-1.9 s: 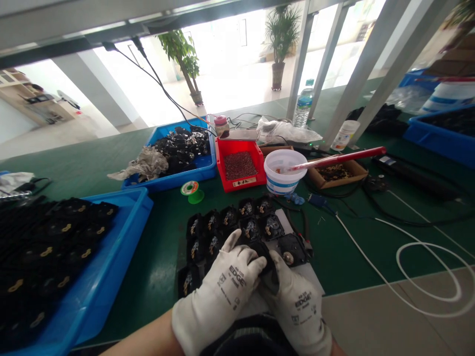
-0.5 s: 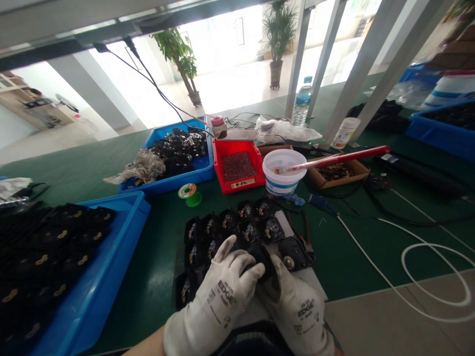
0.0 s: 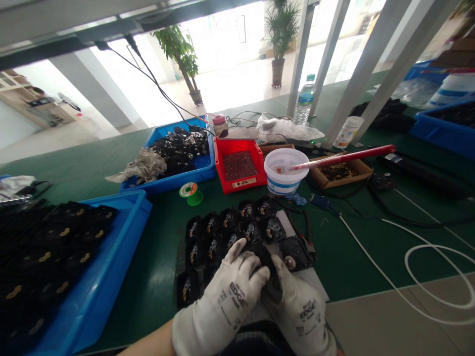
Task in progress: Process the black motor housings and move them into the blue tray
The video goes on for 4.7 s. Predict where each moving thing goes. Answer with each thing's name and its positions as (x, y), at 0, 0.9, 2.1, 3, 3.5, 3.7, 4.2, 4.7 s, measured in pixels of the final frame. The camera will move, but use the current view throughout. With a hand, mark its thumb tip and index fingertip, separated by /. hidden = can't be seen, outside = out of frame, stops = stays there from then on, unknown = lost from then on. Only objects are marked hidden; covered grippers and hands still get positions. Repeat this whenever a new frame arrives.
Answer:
black motor housing: (267, 270) (266, 271) (261, 278) (226, 344) (230, 337) (231, 339) (230, 336) (234, 338)
left hand: (263, 281)/(268, 275) (267, 291)/(270, 278) (245, 284)/(250, 251) outside/(234, 300) outside/(234, 305) outside/(235, 306) outside/(231, 300) outside/(235, 306)
right hand: (266, 281)/(275, 259) (270, 282)/(272, 257) (263, 293)/(273, 264) outside/(232, 350) (258, 352)/(234, 342) outside/(238, 349) outside/(242, 340) outside/(234, 344)

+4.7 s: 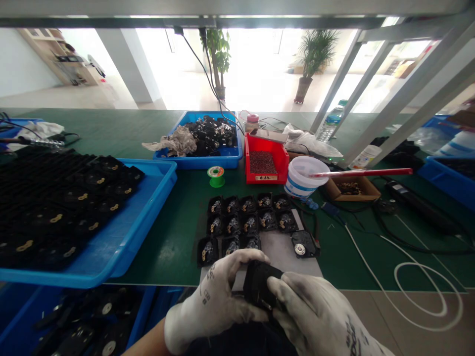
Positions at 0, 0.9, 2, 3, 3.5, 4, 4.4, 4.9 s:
black motor housing: (260, 284) (279, 278) (279, 300) (281, 301) (274, 299) (268, 297) (267, 295) (269, 298)
blue tool with white cable: (330, 210) (330, 210) (330, 210) (365, 288) (308, 311) (304, 310) (301, 308) (309, 305)
left hand: (273, 325)/(261, 263) (255, 295)/(260, 246) (269, 298)/(273, 277) (284, 295)/(276, 274) (290, 317)/(272, 283) (283, 305)/(271, 272) (281, 304)/(268, 272) (265, 330)/(264, 263)
right hand: (278, 300)/(263, 285) (283, 289)/(271, 268) (285, 324)/(275, 297) (366, 275)/(354, 273) (307, 292)/(296, 296) (298, 289)/(293, 305) (295, 290)/(289, 300) (291, 311)/(294, 261)

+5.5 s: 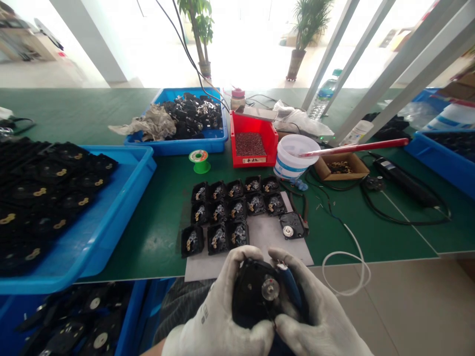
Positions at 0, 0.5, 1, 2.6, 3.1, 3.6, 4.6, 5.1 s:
black motor housing: (256, 292) (256, 295) (251, 282) (251, 281) (252, 285) (253, 287) hidden hidden
blue tool with white cable: (291, 287) (289, 288) (286, 282) (300, 269) (298, 296) stops
left hand: (260, 324)/(263, 263) (256, 328)/(263, 265) (249, 315)/(258, 257) (263, 292)/(257, 256) (261, 290)/(259, 257) (261, 294)/(261, 259) unknown
right hand: (279, 321)/(269, 254) (279, 323)/(268, 256) (269, 296)/(267, 248) (285, 271)/(280, 255) (273, 284)/(279, 292) (275, 286)/(283, 294) (278, 292)/(278, 288) (278, 292)/(279, 286)

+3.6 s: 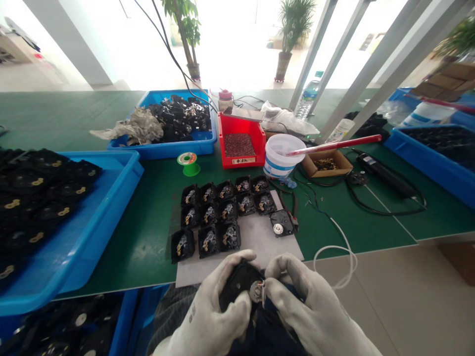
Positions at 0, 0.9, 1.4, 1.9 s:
blue tool with white cable: (286, 292) (284, 293) (284, 291) (298, 277)
right hand: (265, 284)/(273, 291) (268, 289)/(268, 286) (268, 289)/(269, 284) (296, 249)/(271, 276)

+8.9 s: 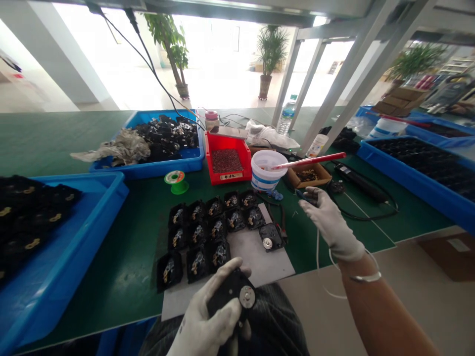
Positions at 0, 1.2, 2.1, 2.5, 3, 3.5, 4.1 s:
black motor housing: (234, 296) (244, 326) (244, 320) (248, 318) (246, 309) (248, 298) (251, 285)
blue tool with white cable: (307, 197) (293, 188) stops
flat black housing cover: hidden hidden hidden hidden (278, 261) (288, 203) (288, 202)
left hand: (245, 292)/(236, 261) (234, 285)/(259, 312) (252, 306)/(262, 297) (227, 277)/(266, 296) (228, 277)/(249, 279) (261, 334)/(250, 272) (253, 315)/(253, 264)
right hand: (298, 200)/(302, 190) (234, 342)/(259, 344) unknown

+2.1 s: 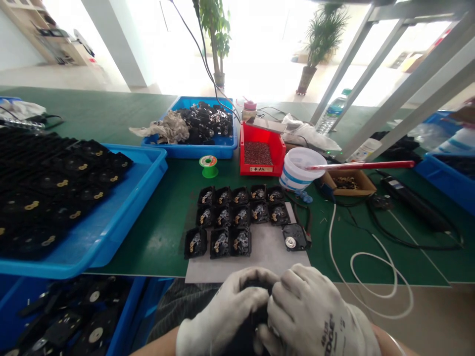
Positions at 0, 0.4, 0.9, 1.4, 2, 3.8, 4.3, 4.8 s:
black motor housing: (259, 304) (265, 303) (263, 295) (265, 286) (268, 275) (273, 239) stops
flat black housing cover: hidden hidden (308, 260) (316, 206) stops
black motor housing: hidden hidden hidden hidden hidden hidden (224, 124) (273, 276)
left hand: (273, 294)/(282, 289) (255, 260)/(286, 289) (255, 260)/(271, 269) (281, 320)/(271, 263) (269, 302)/(276, 256) (210, 136)/(206, 134) (222, 130)/(225, 127) (248, 280)/(266, 280)

